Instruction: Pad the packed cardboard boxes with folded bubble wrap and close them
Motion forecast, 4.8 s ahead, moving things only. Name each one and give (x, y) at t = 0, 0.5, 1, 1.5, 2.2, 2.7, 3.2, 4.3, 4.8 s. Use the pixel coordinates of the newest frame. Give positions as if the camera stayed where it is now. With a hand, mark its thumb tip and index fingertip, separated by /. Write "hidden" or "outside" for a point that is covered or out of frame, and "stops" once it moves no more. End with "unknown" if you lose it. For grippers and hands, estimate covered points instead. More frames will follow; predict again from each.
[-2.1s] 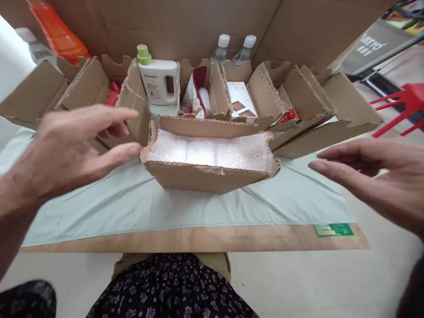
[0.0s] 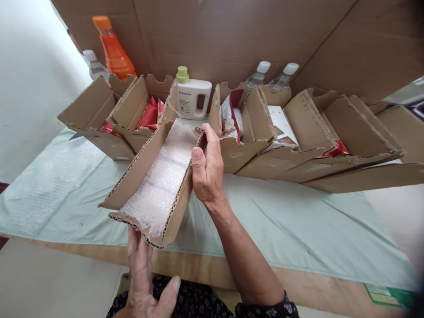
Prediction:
cardboard box topped with bubble wrap: (158, 184) (157, 183) (160, 173) (182, 149) (195, 121) (193, 111) stops
cardboard box with red snack bags: (142, 113) (142, 113) (142, 113) (142, 113) (142, 113) (140, 113) (108, 161) (242, 176) (238, 176)
clear bubble wrap sheet: (63, 175) (63, 175) (63, 175) (63, 175) (63, 175) (63, 175) (63, 175) (63, 175) (68, 162)
right hand: (193, 150)/(201, 120) (189, 149)/(197, 122) (181, 143)/(189, 116) (245, 124)/(240, 110) (271, 119)/(264, 112) (152, 137)/(149, 120) (149, 194)/(145, 199) (247, 209)/(252, 205) unknown

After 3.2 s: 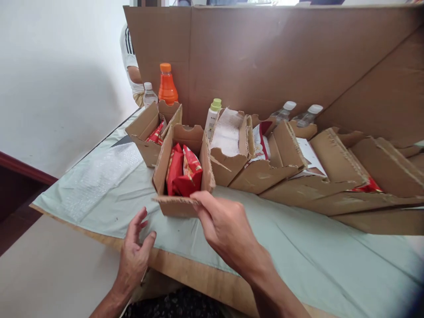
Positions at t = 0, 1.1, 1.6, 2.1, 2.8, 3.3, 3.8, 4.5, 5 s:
cardboard box with red snack bags: (184, 170) (276, 199) (272, 198) (268, 197) stops
clear bubble wrap sheet: (109, 172) (109, 172) (117, 164) (110, 173) (239, 264) (227, 255) (244, 253) (244, 252) (264, 274)
left hand: (152, 228)/(144, 209) (209, 232)/(202, 200) (122, 180)/(118, 173) (112, 190)/(116, 189) (214, 261)/(220, 249) (191, 246)/(188, 226) (201, 246)/(197, 219) (212, 264)/(219, 255) (215, 250)/(222, 254)
right hand: (197, 201)/(191, 205) (275, 234)/(278, 231) unknown

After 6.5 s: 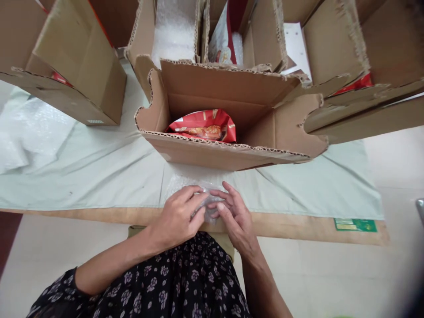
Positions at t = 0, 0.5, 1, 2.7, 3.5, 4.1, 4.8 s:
cardboard box with red snack bags: (225, 122) (225, 122) (225, 122) (225, 122) (225, 122) (225, 122) (123, 170)
clear bubble wrap sheet: (202, 199) (210, 204) (186, 200) hidden hidden (251, 137) (251, 137)
left hand: (200, 204)/(209, 196) (209, 213)/(216, 203) (177, 192)/(178, 185) (177, 192)/(184, 188) (180, 191)/(188, 190) (164, 169)/(149, 143) (134, 219)/(119, 209)
right hand: (221, 203)/(223, 183) (219, 200)/(233, 179) (197, 200)/(197, 179) unknown

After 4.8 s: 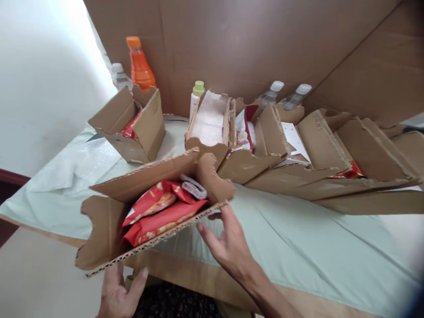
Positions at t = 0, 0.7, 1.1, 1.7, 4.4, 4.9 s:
cardboard box with red snack bags: (156, 210) (133, 187) (156, 151) (167, 131) stops
clear bubble wrap sheet: (89, 162) (89, 162) (89, 162) (89, 162) (60, 177) (169, 237)
left hand: (141, 265)/(127, 250) (146, 264)/(129, 243) (162, 221)/(161, 196) (135, 177)/(126, 159) (21, 205)/(34, 202) (120, 228)/(139, 225)
right hand: (202, 222)/(204, 202) (172, 200)/(176, 181) (178, 195)/(182, 182) (181, 192)/(184, 181) (233, 255)/(232, 245) (189, 266)/(186, 258)

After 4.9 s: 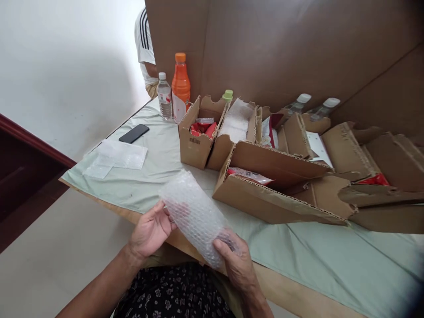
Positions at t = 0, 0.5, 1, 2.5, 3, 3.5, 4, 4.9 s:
clear bubble wrap sheet: (195, 216) (224, 229) (227, 222) (231, 226) (221, 230) (216, 237) (210, 233) (201, 234)
left hand: (165, 197)/(176, 199) (192, 217)/(194, 211) (197, 210)/(203, 199) (202, 206)/(203, 208) (215, 246)/(224, 240) (219, 278)/(224, 258) (199, 248)/(204, 227) (191, 231)/(194, 220)
right hand: (216, 238)/(209, 235) (257, 237)/(257, 228) (256, 233)/(255, 222) (262, 240)/(257, 234) (242, 258)/(244, 237) (237, 270)/(229, 258) (219, 246)/(220, 229) (211, 249)/(206, 241)

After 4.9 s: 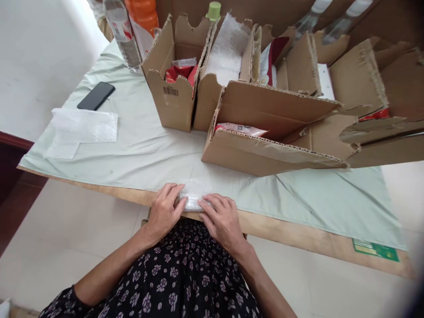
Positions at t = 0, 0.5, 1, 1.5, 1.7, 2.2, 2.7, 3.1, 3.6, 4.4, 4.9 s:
cardboard box with red and pink snack bags: (275, 131) (275, 131) (275, 131) (275, 131) (275, 131) (276, 141) (129, 168) (103, 135) (115, 117) (102, 111) (133, 72)
clear bubble wrap sheet: (192, 198) (202, 212) (368, 111) (273, 138) (268, 141) stops
left hand: (183, 196)/(185, 186) (198, 213)/(207, 201) (197, 192)/(205, 183) (197, 194)/(207, 187) (194, 186)/(200, 169) (216, 185)/(202, 152) (136, 216)/(116, 206) (139, 195)/(107, 181) (133, 168)/(92, 154) (120, 143)/(58, 130) (152, 110)/(99, 85)
right hand: (203, 209)/(198, 203) (206, 221)/(215, 189) (375, 116)/(361, 123) (279, 143)/(274, 144) unknown

